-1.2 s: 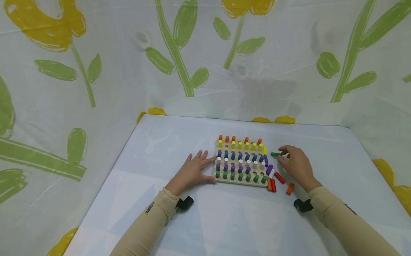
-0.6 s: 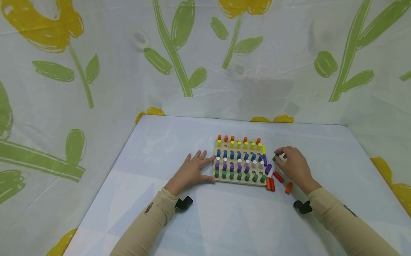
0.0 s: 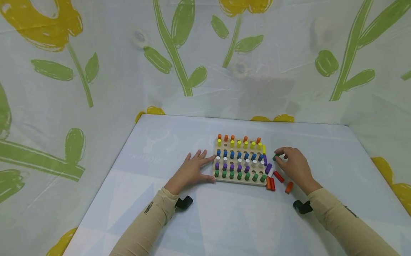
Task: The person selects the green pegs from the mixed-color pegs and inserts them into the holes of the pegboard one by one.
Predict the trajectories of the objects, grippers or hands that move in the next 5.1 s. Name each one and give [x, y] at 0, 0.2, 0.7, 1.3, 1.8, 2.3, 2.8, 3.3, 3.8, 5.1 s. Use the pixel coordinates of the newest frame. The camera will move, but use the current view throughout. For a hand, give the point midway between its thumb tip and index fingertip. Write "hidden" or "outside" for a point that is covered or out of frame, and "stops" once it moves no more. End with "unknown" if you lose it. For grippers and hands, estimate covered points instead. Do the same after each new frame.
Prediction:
green wooden peg: [275, 157] [276, 157] [276, 157] [276, 158] [274, 160] [273, 163] [270, 165] [267, 168] [265, 169] hidden
right hand: [276, 157] [276, 157] [276, 157] [276, 157] [274, 159] [273, 161] [271, 163] [267, 166] [265, 168] unknown

